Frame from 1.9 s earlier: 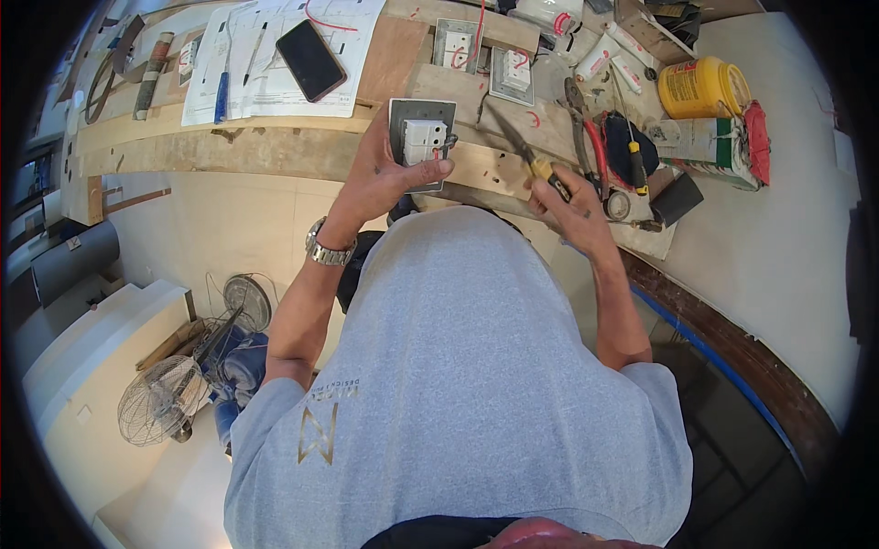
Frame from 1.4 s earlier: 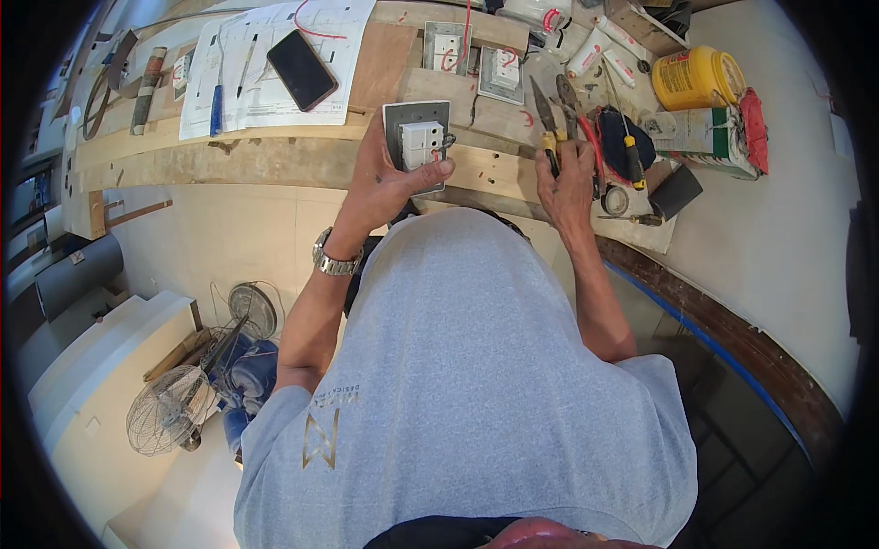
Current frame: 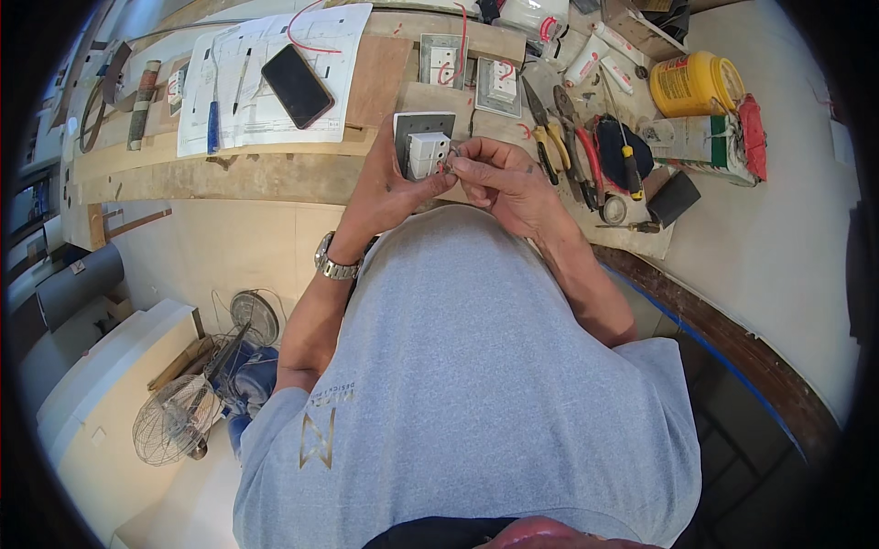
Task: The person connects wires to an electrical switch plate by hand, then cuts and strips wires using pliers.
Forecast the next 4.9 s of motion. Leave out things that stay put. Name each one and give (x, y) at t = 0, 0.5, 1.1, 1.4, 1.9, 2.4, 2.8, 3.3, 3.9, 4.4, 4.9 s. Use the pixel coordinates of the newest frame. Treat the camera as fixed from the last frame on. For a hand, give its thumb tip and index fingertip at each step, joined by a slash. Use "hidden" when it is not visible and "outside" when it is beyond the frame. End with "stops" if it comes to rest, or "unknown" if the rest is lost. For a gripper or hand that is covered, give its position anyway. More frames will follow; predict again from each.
right hand: (461, 159)/(459, 166) (455, 166)/(454, 166) (461, 164)/(456, 167) (457, 165)/(454, 169) (460, 155)/(457, 159) (473, 173)/(462, 158) (480, 178)/(453, 164) (476, 180)/(453, 167) (459, 174)/(450, 159) (457, 162)/(457, 146) (455, 173)/(454, 161)

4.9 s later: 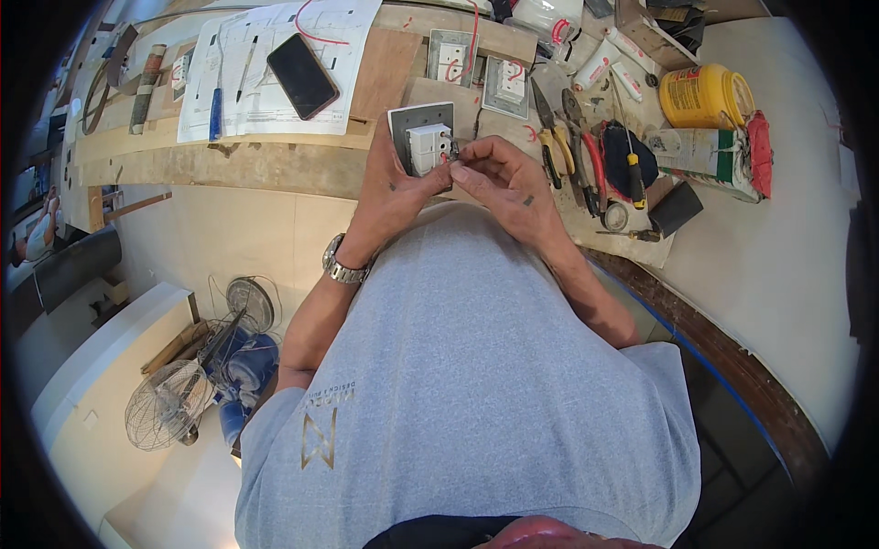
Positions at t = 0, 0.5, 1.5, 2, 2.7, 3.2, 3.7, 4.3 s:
gray switch plate with white terminals and short wires: (424, 145) (429, 158) (438, 175) (430, 153) (432, 161) (419, 165) stops
left hand: (455, 167)/(425, 121) (456, 182)/(427, 134) (442, 180)/(450, 133) (465, 179)/(429, 125) (457, 184)/(430, 132) (389, 137)/(426, 131) (377, 136)/(425, 135) (395, 135)/(424, 126)
right hand: (458, 173)/(458, 161) (451, 183)/(459, 177) (478, 150)/(485, 115) (472, 175)/(476, 168) (463, 171)/(460, 178) (448, 148)/(441, 154) (454, 151)/(450, 150) (472, 143)/(479, 130)

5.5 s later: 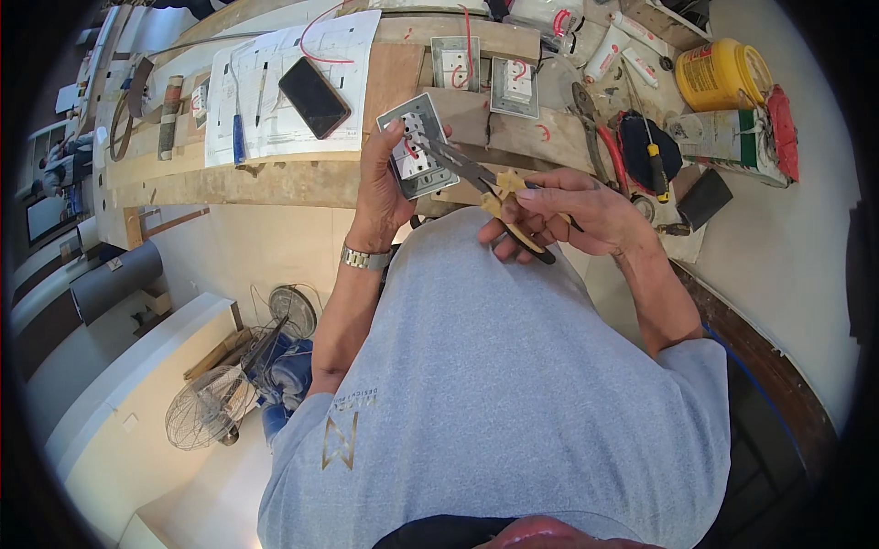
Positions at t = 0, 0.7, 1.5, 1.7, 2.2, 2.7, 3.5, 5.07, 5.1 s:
gray switch plate with white terminals and short wires: (418, 147) (416, 142) (411, 135) (419, 136) (422, 136) (421, 141) (429, 153) (419, 122) (421, 117)
yellow-and-black long-nose pliers: (496, 191) (483, 186) (495, 177) (497, 182) (512, 163) (506, 171) (514, 160) (529, 177) (531, 176)
left hand: (393, 122)/(426, 112) (401, 119)/(424, 104) (420, 120)/(413, 102) (408, 114)/(426, 103) (392, 113)/(426, 101) (400, 115)/(429, 104) (422, 121)/(440, 121) (453, 133)/(426, 100) (453, 125)/(429, 95)
right hand: (523, 192)/(502, 213) (508, 174)/(502, 213) (513, 167)/(523, 200) (523, 173)/(518, 208) (516, 194)/(515, 180) (513, 208)/(516, 189) (528, 193)/(530, 170) (535, 203)/(536, 161) (536, 201)/(536, 158)

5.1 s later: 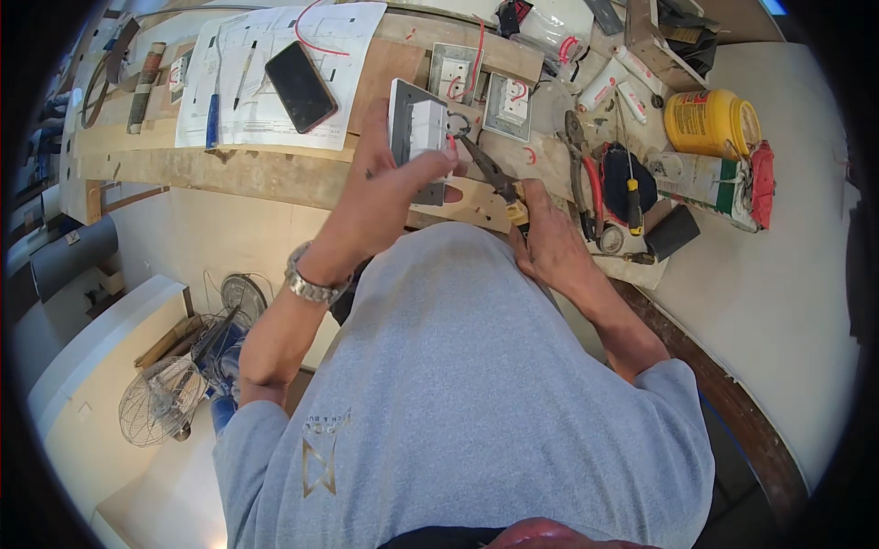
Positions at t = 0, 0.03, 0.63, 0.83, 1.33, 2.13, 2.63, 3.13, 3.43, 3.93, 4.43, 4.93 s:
gray switch plate with white terminals and short wires: (420, 136) (423, 131) (430, 101) (421, 101) (396, 146) (406, 157) (402, 159) (402, 151) (403, 149) (409, 153) (403, 148) (413, 152)
yellow-and-black long-nose pliers: (514, 200) (516, 200) (512, 192) (509, 185) (490, 189) (490, 187) (498, 193) (495, 193) (491, 195) (497, 187) (496, 193) (503, 188)
left hand: (455, 154)/(429, 112) (457, 146)/(433, 108) (460, 127)/(435, 77) (451, 127)/(420, 75) (410, 139)/(413, 111) (356, 130)/(420, 129) (360, 137)/(420, 131) (385, 142)/(417, 123) (413, 155)/(418, 116) (428, 158)/(415, 119) (434, 165)/(410, 124) (435, 164)/(426, 127)
right hand: (516, 225)/(523, 185) (516, 224)/(524, 183) (512, 221)/(522, 181) (516, 219)/(523, 176) (517, 207)/(515, 172) (491, 213)/(472, 182) (496, 224)/(487, 179) (490, 218)/(505, 199) (483, 222)/(491, 205) (492, 215)/(507, 189) (491, 218)/(500, 189) (515, 214)/(513, 185)

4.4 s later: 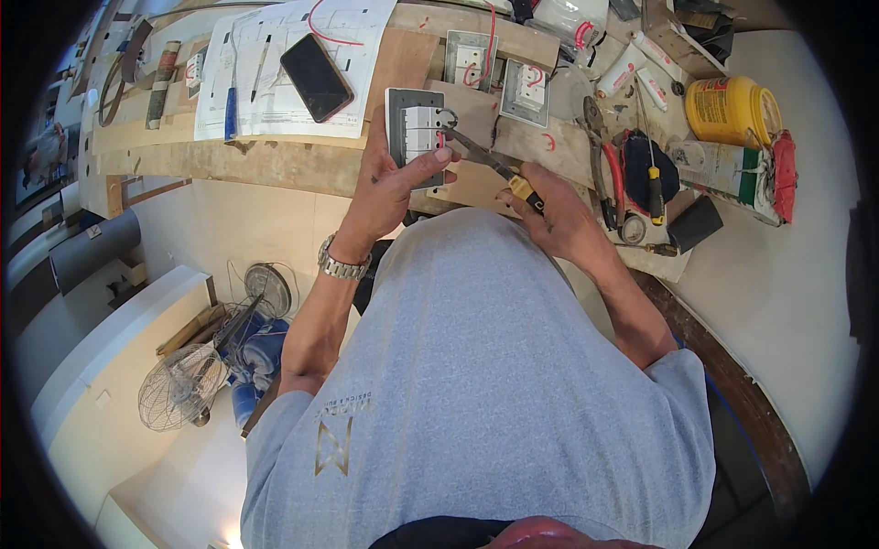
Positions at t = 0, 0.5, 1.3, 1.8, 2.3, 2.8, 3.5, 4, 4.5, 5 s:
gray switch plate with white terminals and short wires: (418, 135) (428, 139) (431, 125) (422, 137) (414, 145) (423, 153) (428, 156) (424, 118) (435, 113) (418, 124)
left hand: (449, 151)/(424, 111) (450, 150)/(442, 114) (451, 132)/(441, 99) (425, 147)/(430, 97) (422, 142)/(423, 113) (392, 133)/(438, 130) (413, 141)/(441, 124) (451, 139)/(437, 94) (467, 136)/(448, 95) (435, 149)/(433, 101)
right hand: (509, 205)/(518, 176) (533, 201)/(531, 171) (519, 197)/(523, 170) (530, 188)/(527, 175) (527, 196)/(519, 179) (506, 209)/(497, 209) (511, 180)/(517, 223) (517, 175)/(530, 216) (525, 173)/(531, 213) (504, 193)/(515, 230)

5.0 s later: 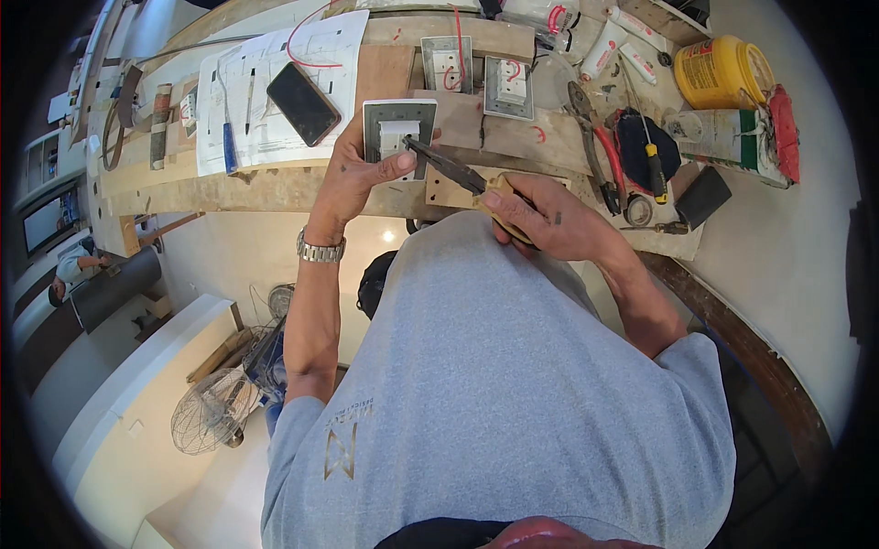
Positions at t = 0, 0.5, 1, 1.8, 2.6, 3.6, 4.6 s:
gray switch plate with white terminals and short wires: (398, 137) (394, 154) (380, 145) (397, 142) (398, 148) (393, 148) (397, 121)
yellow-and-black long-nose pliers: (488, 192) (483, 209) (482, 209) (487, 193) (505, 183) (480, 187) (491, 196)
left hand: (416, 159)/(412, 112) (394, 195)/(418, 124) (401, 191)/(409, 120) (421, 155)/(417, 119) (338, 127)/(401, 109) (382, 144)/(410, 114) (435, 136)/(411, 101)
right hand: (488, 193)/(508, 228) (480, 225)/(508, 228) (482, 222)/(503, 232) (496, 194)/(503, 228) (521, 187)/(509, 213) (490, 202)/(485, 223) (506, 188)/(517, 233)

